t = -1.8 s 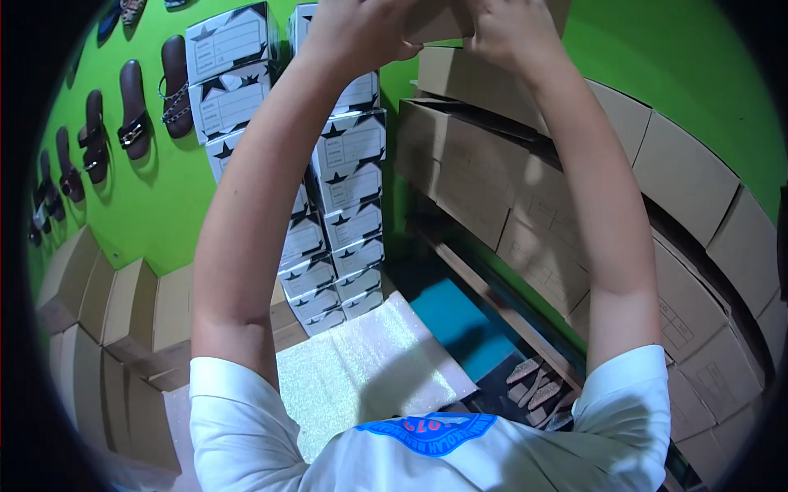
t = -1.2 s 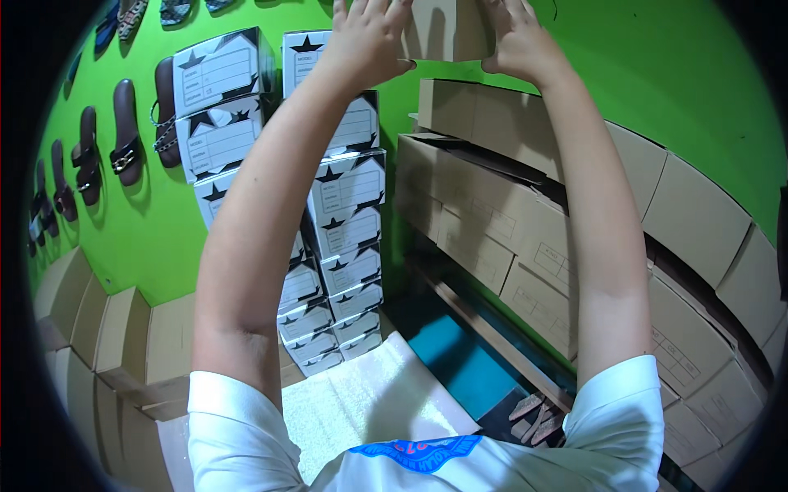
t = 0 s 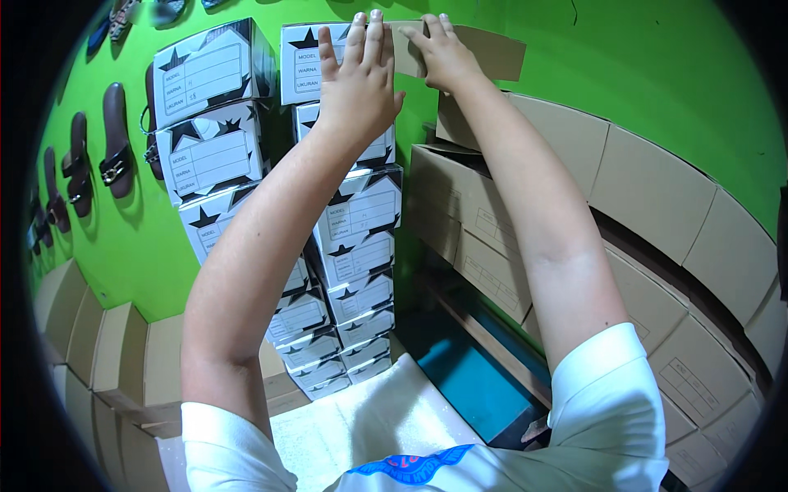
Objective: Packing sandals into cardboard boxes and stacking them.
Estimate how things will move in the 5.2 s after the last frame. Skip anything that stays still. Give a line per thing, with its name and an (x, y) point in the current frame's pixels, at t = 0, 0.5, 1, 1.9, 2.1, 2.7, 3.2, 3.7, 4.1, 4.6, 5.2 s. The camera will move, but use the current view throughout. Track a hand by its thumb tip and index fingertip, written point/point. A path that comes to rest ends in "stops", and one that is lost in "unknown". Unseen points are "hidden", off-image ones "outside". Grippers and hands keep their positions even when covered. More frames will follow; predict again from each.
brown cardboard shoe box: (468, 53) (455, 108) (458, 117) (459, 116) (459, 117) (442, 118) hidden hidden hidden hidden hidden
brown cardboard shoe box: (119, 353) (119, 353) (119, 353) (119, 353) (119, 353) (119, 353) (119, 353) (119, 353) (122, 355) (139, 373) (211, 439)
left hand: (389, 87)/(382, 29) (398, 117)/(394, 58) (386, 137)/(385, 81) unknown
right hand: (428, 67)/(402, 28) (424, 100)/(414, 73) (425, 108)/(423, 77) (428, 117)/(425, 86) (434, 121)/(430, 88) (410, 324)/(412, 291) (276, 411)/(270, 387) (195, 422)/(188, 391) (129, 400)/(140, 367) (152, 403)/(166, 378) (268, 477)/(276, 463)

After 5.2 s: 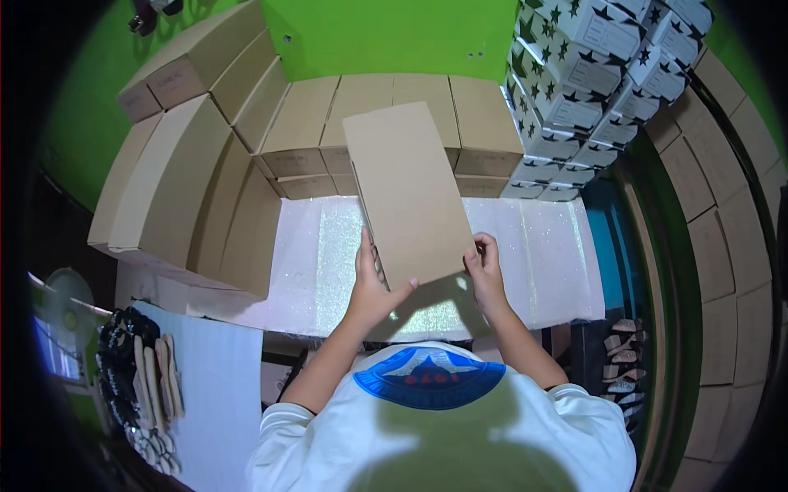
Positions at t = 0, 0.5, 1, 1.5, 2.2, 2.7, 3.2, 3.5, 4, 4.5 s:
brown cardboard shoe box: (409, 194) (431, 268) (432, 266) (416, 262) (431, 245) (430, 249) (430, 257) (428, 245) (423, 261) (427, 259)
left hand: (414, 279)/(359, 227) (416, 334)/(391, 282) (418, 331)/(397, 286) (366, 283)/(360, 263) (372, 270)/(351, 231) (379, 277)/(361, 252) (356, 259)/(351, 241) (360, 263)/(353, 259) (358, 269)/(344, 266) (405, 289)/(389, 264)
right hand: (463, 250)/(469, 239) (455, 321)/(470, 293) (408, 271)/(406, 238) (435, 226)/(447, 201) (482, 274)/(513, 236) (477, 277)/(492, 250) (496, 261)/(503, 244) (497, 279)/(498, 261) (497, 257)/(500, 243) (471, 276)/(480, 265)

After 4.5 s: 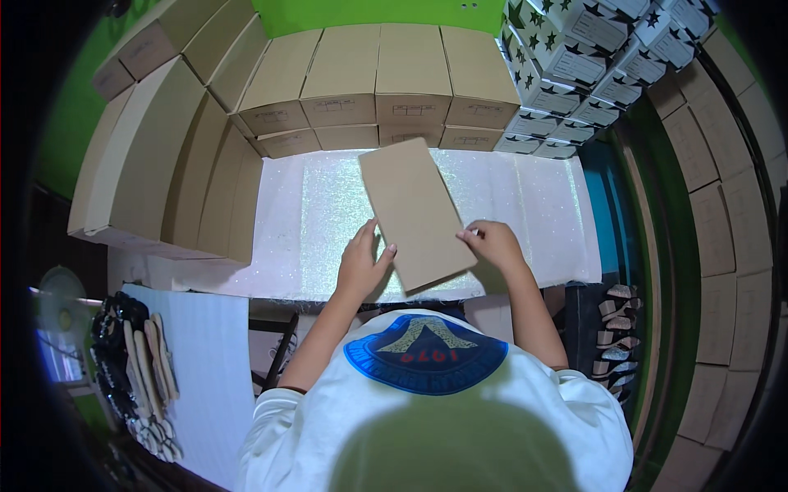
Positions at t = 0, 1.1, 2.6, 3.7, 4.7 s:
brown cardboard shoe box: (416, 214) (412, 214) (415, 197) (408, 205) (407, 204)
left hand: (393, 246)/(375, 220) (368, 242)/(333, 212) (369, 204)/(358, 167) (348, 226)/(338, 191) (366, 257)/(369, 242)
right hand: (463, 231)/(472, 220) (488, 219)/(484, 224) (463, 203)/(470, 175) (480, 222)/(482, 188) (465, 254)/(468, 247)

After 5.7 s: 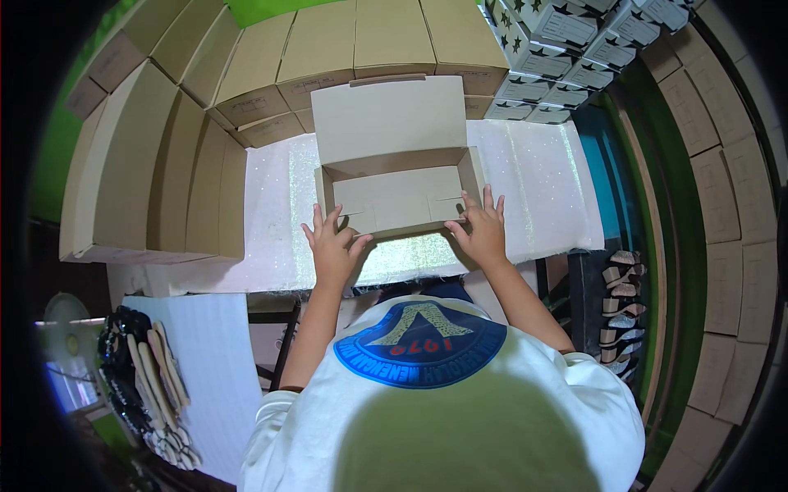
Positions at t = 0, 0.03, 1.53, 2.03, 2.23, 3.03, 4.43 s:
left hand: (370, 240)/(355, 240) (370, 240)/(355, 239) (398, 325)/(387, 300) unknown
right hand: (448, 222)/(464, 211) (448, 222)/(464, 210) (450, 309)/(452, 282) (401, 361)/(400, 336) (367, 394)/(361, 373) (356, 459)/(350, 448) (188, 456)/(178, 435)

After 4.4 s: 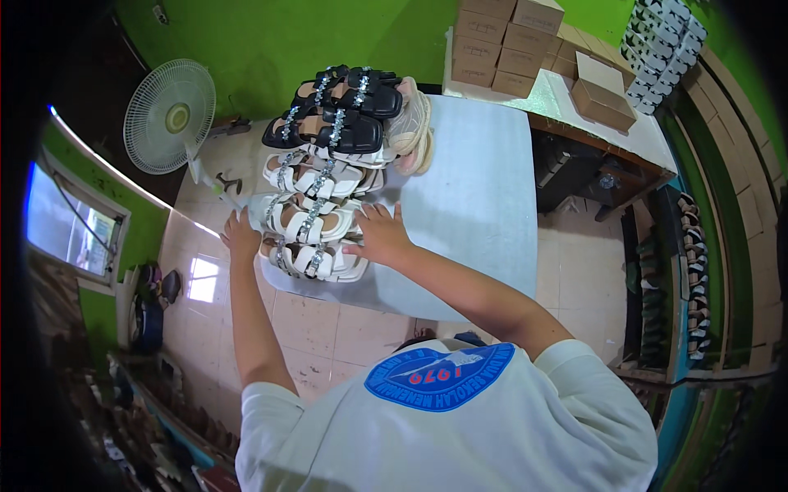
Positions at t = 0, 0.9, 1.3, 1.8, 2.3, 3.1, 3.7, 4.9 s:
pair of white jeweled sandals: (313, 221) (343, 208) (523, 198) (648, 212) (647, 170) (624, 114) (601, 110) (601, 110)
left hand: (256, 231)/(246, 205) (285, 226)/(276, 189) (454, 198)/(458, 152) (616, 203)/(627, 154) (618, 162)/(625, 127) (599, 112)/(600, 88) (581, 114)/(564, 86) (584, 110)/(574, 95)
right hand: (348, 253)/(361, 213) (400, 240)/(410, 199) (563, 239)/(582, 205) (661, 253)/(679, 227) (665, 204)/(677, 179) (645, 140)/(651, 121) (624, 133)/(628, 110) (621, 129)/(622, 119)

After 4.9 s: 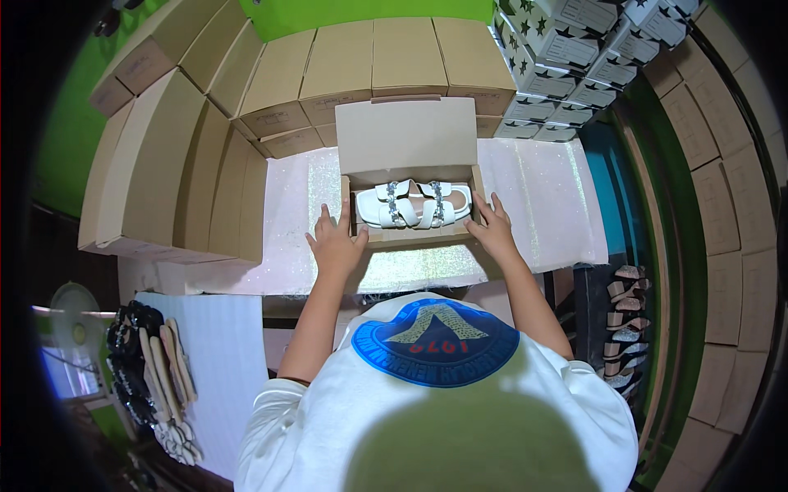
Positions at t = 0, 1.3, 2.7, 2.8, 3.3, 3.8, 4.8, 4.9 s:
brown cardboard shoe box: (410, 184) (412, 202) (414, 207) (414, 203) (410, 175) (410, 167) stops
left hand: (365, 229)/(345, 200) (384, 235)/(378, 208) (361, 222)/(346, 199) (359, 209)/(345, 190) (378, 174)/(360, 145) (388, 172)/(358, 130) (388, 186)/(358, 132) (387, 194)/(359, 133)
right hand: (466, 223)/(475, 193) (440, 227)/(434, 219) (474, 211)/(486, 189) (476, 200)/(485, 181) (443, 173)/(451, 142) (435, 160)/(446, 129) (432, 178)/(446, 130) (433, 188)/(447, 132)

